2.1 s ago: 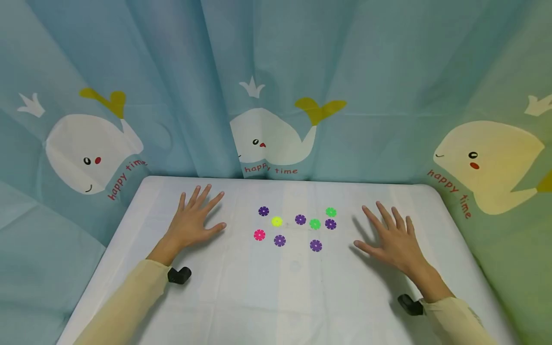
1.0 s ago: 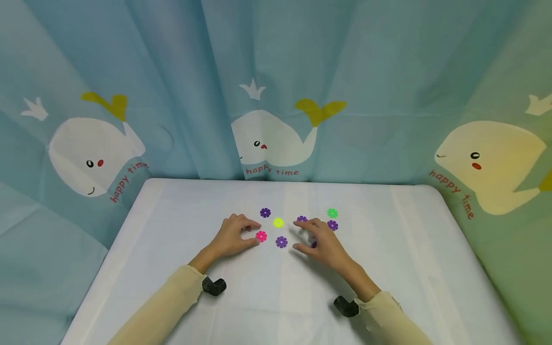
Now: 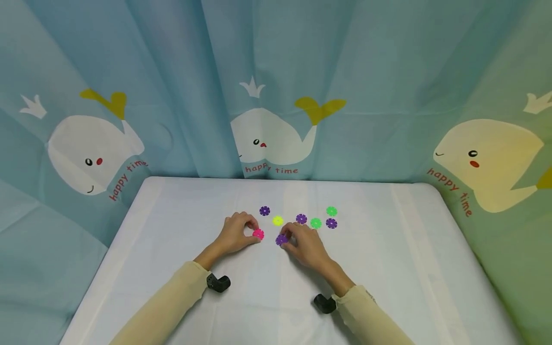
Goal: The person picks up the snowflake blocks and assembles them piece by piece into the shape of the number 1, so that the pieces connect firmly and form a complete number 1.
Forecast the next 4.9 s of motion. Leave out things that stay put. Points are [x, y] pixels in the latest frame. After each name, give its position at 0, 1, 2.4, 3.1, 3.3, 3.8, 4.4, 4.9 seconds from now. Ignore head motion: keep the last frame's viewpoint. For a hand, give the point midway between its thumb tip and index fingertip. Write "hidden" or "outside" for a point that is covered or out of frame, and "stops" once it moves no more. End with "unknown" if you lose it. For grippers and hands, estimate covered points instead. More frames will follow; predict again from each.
pink snowflake block: [259, 235] [266, 230] [275, 235] stops
left hand: [270, 235] [277, 230] [286, 237] [288, 240] [288, 242] [289, 243] [291, 240] [295, 240]

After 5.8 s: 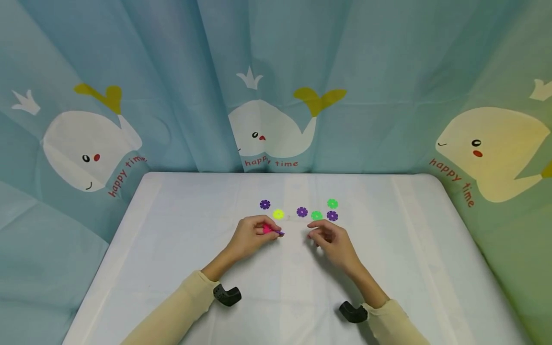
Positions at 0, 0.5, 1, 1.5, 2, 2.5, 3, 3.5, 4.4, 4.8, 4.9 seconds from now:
pink snowflake block: [267, 229] [267, 228] [267, 232] [266, 236] [269, 238] [270, 238] [273, 238] [274, 237] stops
purple snowflake block: hidden hidden [316, 237] [317, 236] [317, 236] [318, 237] [317, 234] [310, 233] [301, 230] stops
left hand: [289, 233] [288, 227] [290, 233] [290, 236] [291, 239] [292, 239] [297, 239] [299, 238] stops
right hand: [320, 231] [324, 233] [327, 236] [328, 236] [327, 238] [328, 239] [327, 237] [321, 235] [311, 233] stops

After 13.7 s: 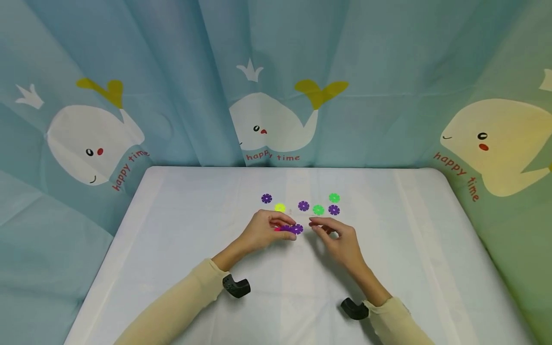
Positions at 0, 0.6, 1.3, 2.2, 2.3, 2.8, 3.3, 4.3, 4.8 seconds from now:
purple snowflake block: [334, 209] [334, 209] [334, 212] [330, 219] [329, 222] [317, 228] [309, 230] [306, 235] [305, 236]
right hand: [324, 224] [346, 211] [345, 213] [339, 220] [338, 221] [327, 229] [319, 234] [316, 238] [314, 239]

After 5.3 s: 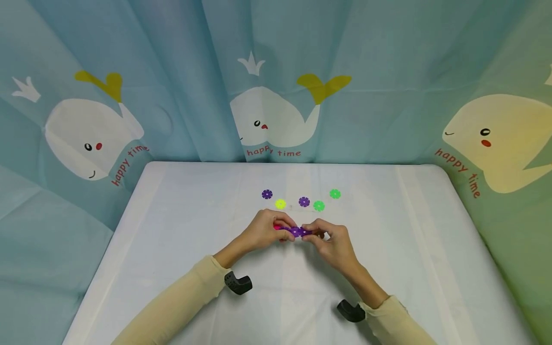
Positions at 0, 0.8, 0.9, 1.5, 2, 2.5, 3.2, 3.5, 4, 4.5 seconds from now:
purple snowflake block: [287, 229] [285, 227] [285, 228] [284, 225] [284, 223] [281, 228] [278, 226] [275, 224] [270, 219] [271, 217]
purple snowflake block: [296, 232] [293, 226] [293, 227] [292, 223] [292, 222] [290, 229] [286, 227] [283, 225] [278, 218] [280, 216]
purple snowflake block: [304, 232] [303, 226] [304, 227] [301, 223] [301, 225] [299, 231] [295, 228] [293, 226] [288, 220] [289, 218]
left hand: [307, 234] [306, 231] [306, 231] [305, 225] [309, 225] [309, 233] [307, 231] [305, 228] [301, 222] [301, 221]
right hand: [313, 236] [322, 226] [323, 226] [328, 232] [329, 236] [332, 222] [333, 208] [329, 207] [329, 211] [324, 215]

